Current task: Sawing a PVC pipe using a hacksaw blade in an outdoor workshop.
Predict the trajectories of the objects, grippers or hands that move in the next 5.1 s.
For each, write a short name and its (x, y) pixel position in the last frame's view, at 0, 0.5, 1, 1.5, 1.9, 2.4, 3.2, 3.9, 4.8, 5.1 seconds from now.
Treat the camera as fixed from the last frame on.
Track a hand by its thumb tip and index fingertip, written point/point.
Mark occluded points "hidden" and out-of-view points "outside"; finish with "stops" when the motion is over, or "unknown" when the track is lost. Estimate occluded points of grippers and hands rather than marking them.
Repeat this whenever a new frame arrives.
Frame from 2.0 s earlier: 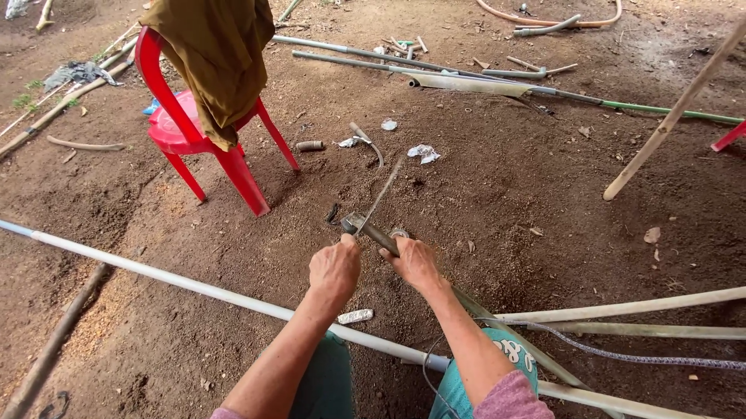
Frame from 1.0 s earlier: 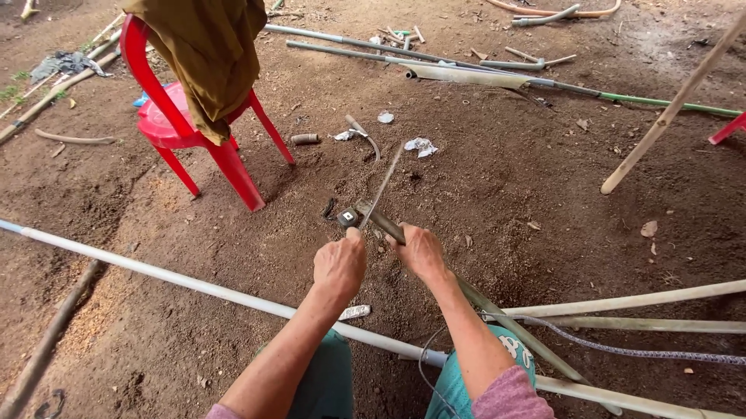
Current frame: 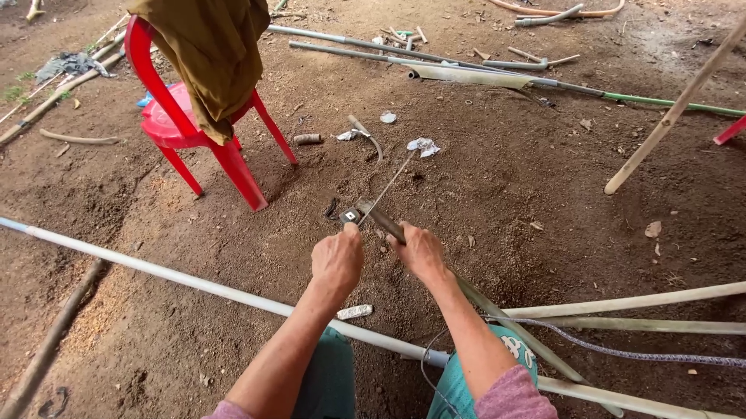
right hand: (396, 234)/(398, 238) (397, 235)/(398, 241) (394, 237)/(396, 238) (393, 234)/(397, 239) (390, 238)/(392, 241) (389, 237)/(390, 244) (390, 239)/(389, 241) (391, 239)/(393, 240) (385, 246)/(389, 251) (386, 243)/(389, 246)

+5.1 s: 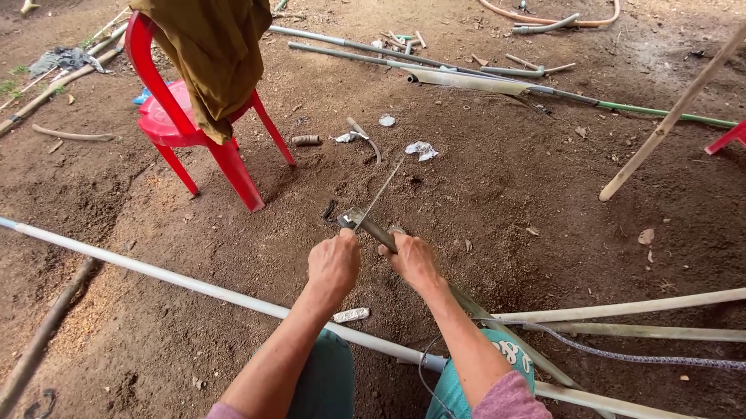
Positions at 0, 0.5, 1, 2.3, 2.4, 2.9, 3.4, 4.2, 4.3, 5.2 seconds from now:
right hand: (386, 245)/(390, 248) (387, 246)/(391, 252) (394, 237)/(396, 246) (393, 241)/(395, 249) (401, 239)/(405, 245) (392, 242)/(396, 247) (394, 240)/(396, 243) (389, 246)/(392, 248) (386, 251)/(389, 253) (394, 241)/(394, 245)

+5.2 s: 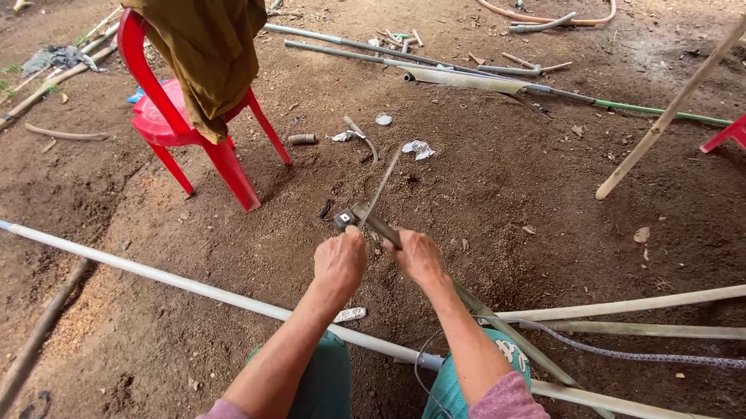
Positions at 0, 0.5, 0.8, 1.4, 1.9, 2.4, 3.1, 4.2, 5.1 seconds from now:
hacksaw blade: (382, 185) (389, 189) (383, 188) (385, 185) (391, 172) (396, 178) (397, 185) (392, 187) (389, 186)
left hand: (348, 245)/(350, 250) (351, 250)/(354, 254) (349, 242)/(352, 246) (346, 241)/(350, 245) (351, 228)/(353, 230) (358, 224)/(358, 228) (361, 241)/(363, 245) (357, 245)/(360, 247) (355, 242)/(358, 245)
right hand: (392, 241)/(392, 244) (400, 239)/(402, 241) (391, 246)/(393, 246) (400, 223)/(404, 227) (403, 224)/(408, 223) (402, 223)/(408, 224) (405, 222)/(408, 226) (400, 230)/(406, 236) (395, 226)/(401, 231)

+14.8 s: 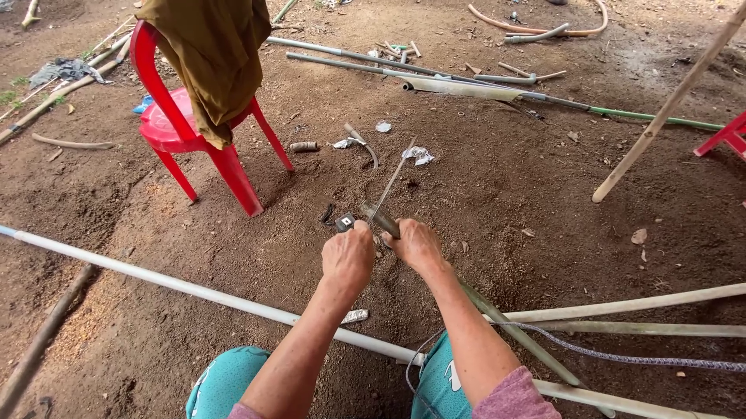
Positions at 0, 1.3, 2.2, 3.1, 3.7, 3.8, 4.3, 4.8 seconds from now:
hacksaw blade: (392, 180) (394, 177) (394, 179) (393, 178) (385, 196) (384, 197) (387, 196) (390, 186)

